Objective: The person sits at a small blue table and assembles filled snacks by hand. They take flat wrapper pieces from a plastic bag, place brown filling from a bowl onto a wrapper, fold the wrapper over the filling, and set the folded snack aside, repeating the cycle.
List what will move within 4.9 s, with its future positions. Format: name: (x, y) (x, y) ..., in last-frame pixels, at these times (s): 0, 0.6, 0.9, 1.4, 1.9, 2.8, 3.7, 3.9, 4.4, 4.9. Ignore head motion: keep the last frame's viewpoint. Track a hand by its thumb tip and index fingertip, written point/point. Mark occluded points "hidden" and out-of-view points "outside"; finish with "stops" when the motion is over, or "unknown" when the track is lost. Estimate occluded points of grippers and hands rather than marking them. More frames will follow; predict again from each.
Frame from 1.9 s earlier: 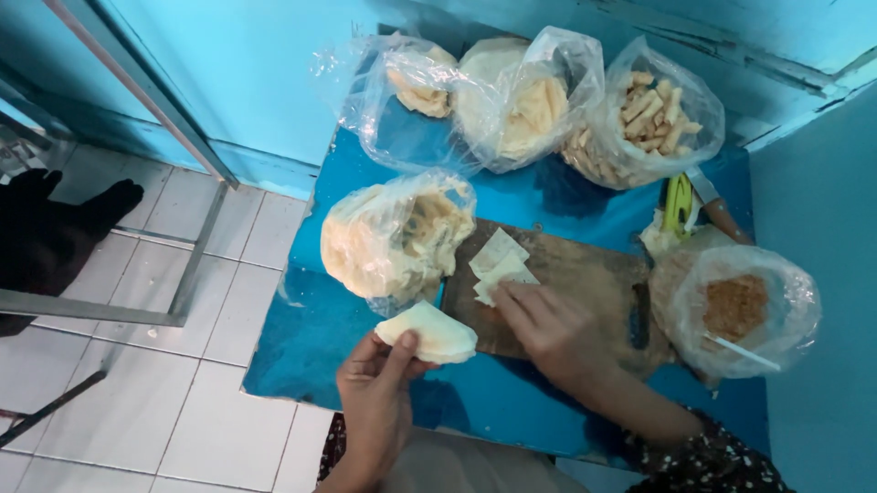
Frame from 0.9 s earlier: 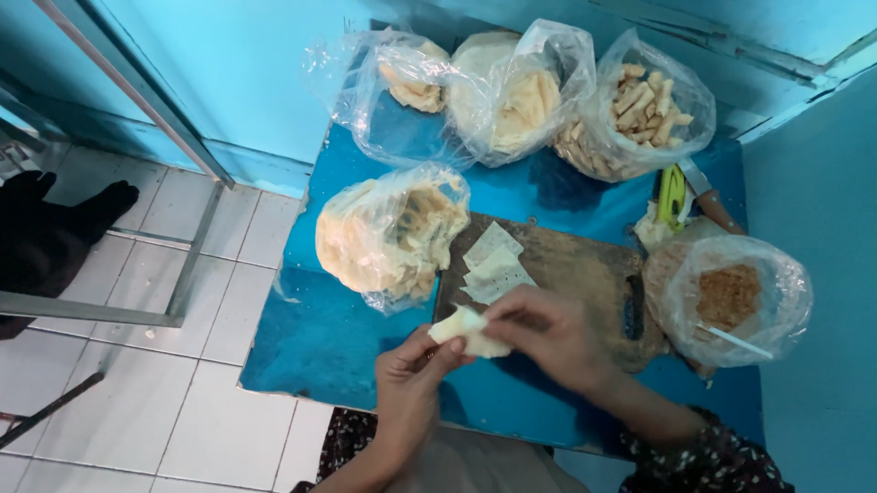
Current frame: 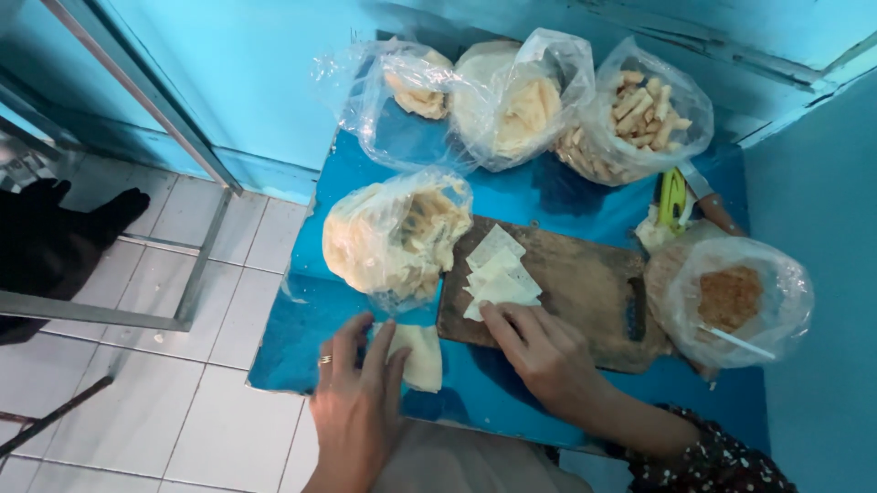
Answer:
thin pale wrapper piece: (502, 293) (518, 295) (521, 295) (511, 313) stops
left hand: (404, 352)/(392, 322) (512, 315)/(507, 281) (514, 316)/(512, 283) (463, 297)/(478, 260) (467, 296)/(484, 259) (479, 292)/(497, 267) (474, 291)/(475, 275) (471, 300)/(480, 271) (439, 309)/(435, 289) (469, 321)/(454, 308)
right hand: (506, 341)/(488, 305) (477, 232)/(439, 214) (447, 218)/(444, 215) (578, 249)/(512, 222) (535, 253)/(524, 215) (570, 252)/(530, 220) (679, 238)/(712, 223) (728, 290)/(735, 260) (677, 304)/(692, 277) (652, 291)/(668, 280)

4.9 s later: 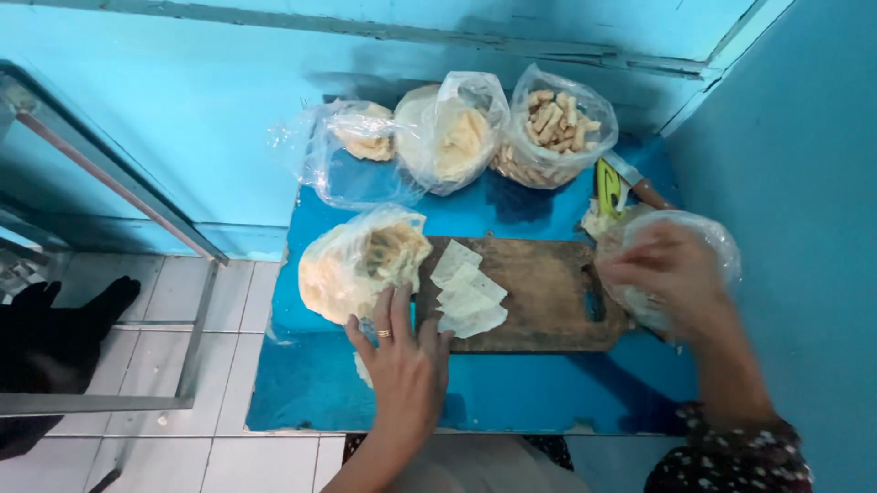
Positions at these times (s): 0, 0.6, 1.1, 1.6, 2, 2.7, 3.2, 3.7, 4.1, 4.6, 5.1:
left hand: (448, 334)/(432, 325) (444, 337)/(429, 331) (439, 337)/(435, 332) (432, 343)/(439, 316) (441, 332)/(438, 303) (444, 336)/(448, 296) (459, 333)/(465, 298) (460, 327)/(461, 299) (457, 330)/(460, 305) (456, 320)/(444, 289) (456, 327)/(458, 295)
right hand: (609, 275)/(621, 262) (487, 341)/(474, 319) (600, 259)/(617, 243) (641, 288)/(646, 259) (616, 270)/(633, 249) (469, 341)/(462, 318) (499, 320)/(503, 289) (496, 309)/(502, 281) (496, 307)/(501, 279) (489, 306)/(494, 279) (485, 308)/(490, 280)

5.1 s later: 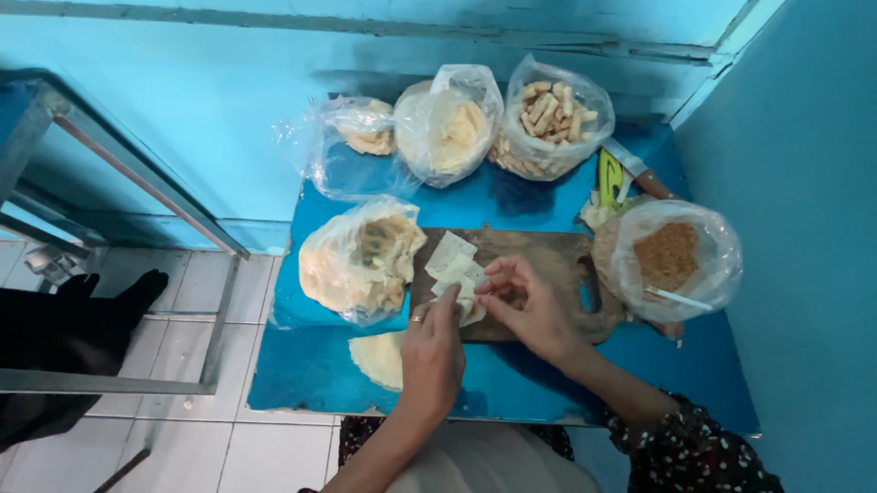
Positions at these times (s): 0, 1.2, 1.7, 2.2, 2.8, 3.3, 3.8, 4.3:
thin pale wrapper piece: (469, 305) (462, 297) (461, 297) (461, 292) (461, 284) (465, 281) (461, 275) (462, 270)
left hand: (453, 317)/(455, 285) (455, 321)/(455, 279) (451, 313)/(445, 311) (454, 296)/(447, 296) (459, 296)/(456, 294) (457, 287)/(453, 281) (451, 281)/(443, 251) (455, 284)/(443, 256)
right hand: (484, 300)/(490, 272) (471, 306)/(470, 278) (472, 302)/(468, 280) (466, 293)/(470, 275) (473, 294)/(473, 278) (471, 284)/(474, 270) (465, 269)/(465, 251) (473, 281)/(463, 250)

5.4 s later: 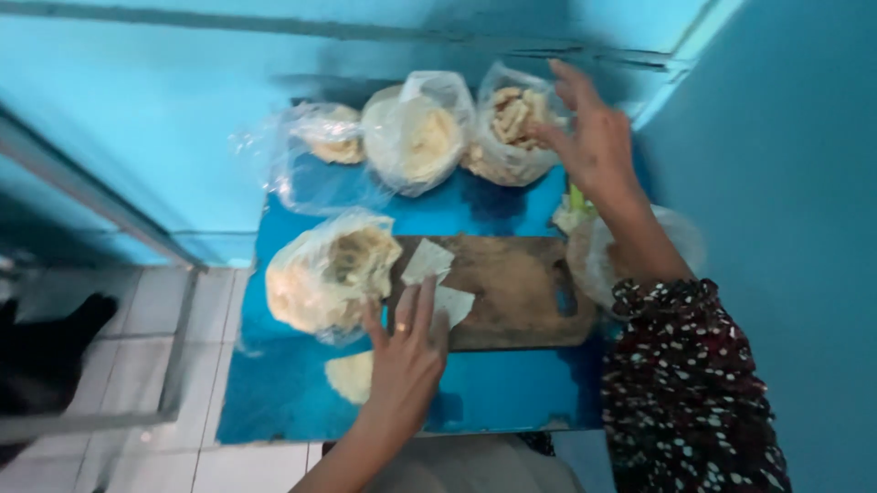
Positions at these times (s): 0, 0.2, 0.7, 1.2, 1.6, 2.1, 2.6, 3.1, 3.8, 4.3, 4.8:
left hand: (433, 339)/(434, 314) (439, 349)/(443, 326) (411, 330)/(407, 309) (422, 322)/(404, 319) (425, 326)/(416, 322) (419, 329)/(420, 318) (434, 328)/(420, 327) (428, 319)/(419, 315) (440, 325)/(437, 311) (436, 338)/(449, 304) (445, 344)/(451, 322)
right hand: (536, 124)/(565, 56) (650, 184)/(659, 141) (608, 282)/(607, 246) (538, 284)/(547, 246) (463, 342)/(448, 315) (536, 290)/(541, 272) (648, 259)/(642, 227) (464, 323)/(465, 301) (496, 322)/(496, 295) (488, 328)/(491, 293) (492, 324)/(499, 286)

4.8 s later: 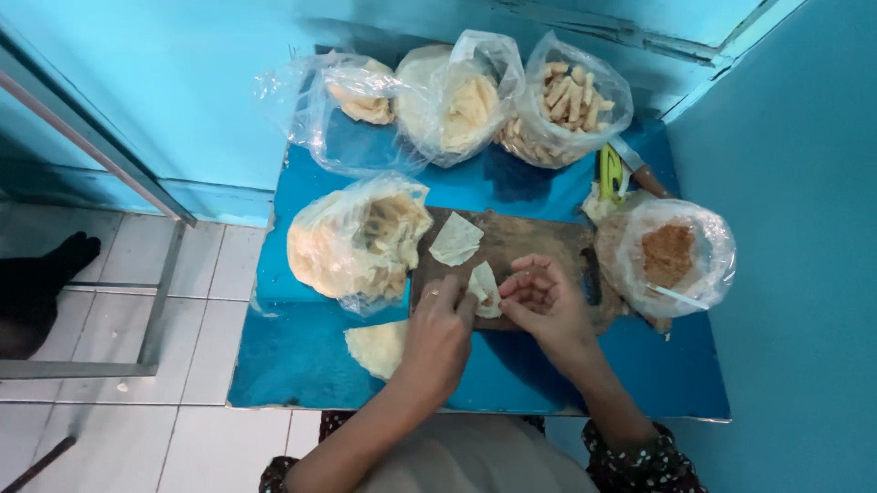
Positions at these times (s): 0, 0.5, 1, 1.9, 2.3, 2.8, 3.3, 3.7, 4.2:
left hand: (460, 322)/(469, 301) (466, 321)/(466, 300) (459, 308)/(465, 292) (459, 309)/(460, 298) (465, 302)/(464, 288) (464, 309)/(472, 294) (460, 307)/(470, 296) (465, 297)/(467, 291) (463, 294)/(464, 287)
right hand: (506, 306)/(516, 268) (510, 315)/(509, 287) (482, 317)/(491, 287) (484, 303)/(492, 279) (486, 303)/(490, 281) (487, 302)/(490, 281) (497, 310)/(495, 287) (485, 297)/(489, 288) (485, 299)/(486, 288)

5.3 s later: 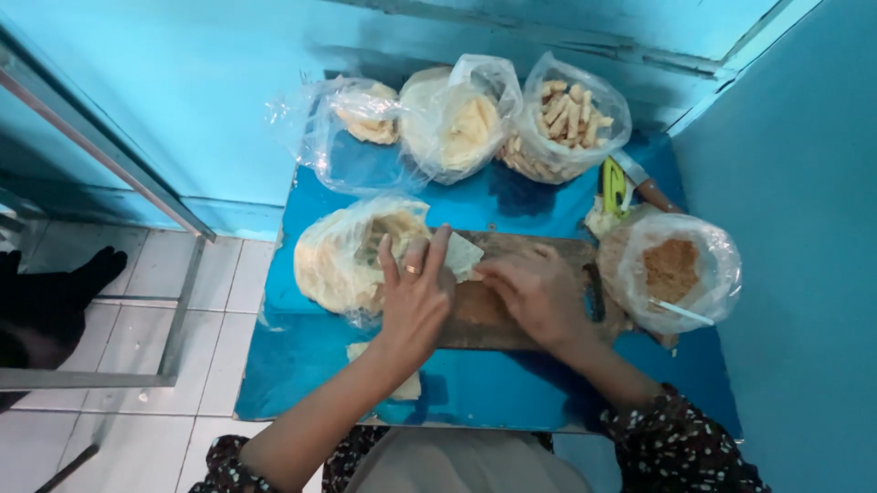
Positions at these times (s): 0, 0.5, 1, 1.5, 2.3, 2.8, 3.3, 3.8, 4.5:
thin pale wrapper piece: (474, 275) (597, 99) (577, 144) stops
thin pale wrapper piece: (460, 255) (480, 284) (474, 297) (464, 296) (464, 296) (464, 296) (469, 302) (470, 295) (463, 293)
left hand: (442, 282)/(440, 268) (456, 319)/(458, 297) (441, 319)/(451, 299) (420, 314)/(423, 300) (433, 311)/(426, 299) (431, 324)/(431, 307) (439, 328)/(443, 310) (455, 319)/(460, 304) (460, 328)/(461, 301)
right hand: (486, 285)/(477, 269) (615, 105)/(616, 81) (627, 164)/(630, 131) (650, 271)/(663, 246) (471, 305)/(476, 275) (490, 304)/(476, 278) (493, 298)/(488, 267) (489, 291)/(487, 261) (482, 299)/(480, 270)

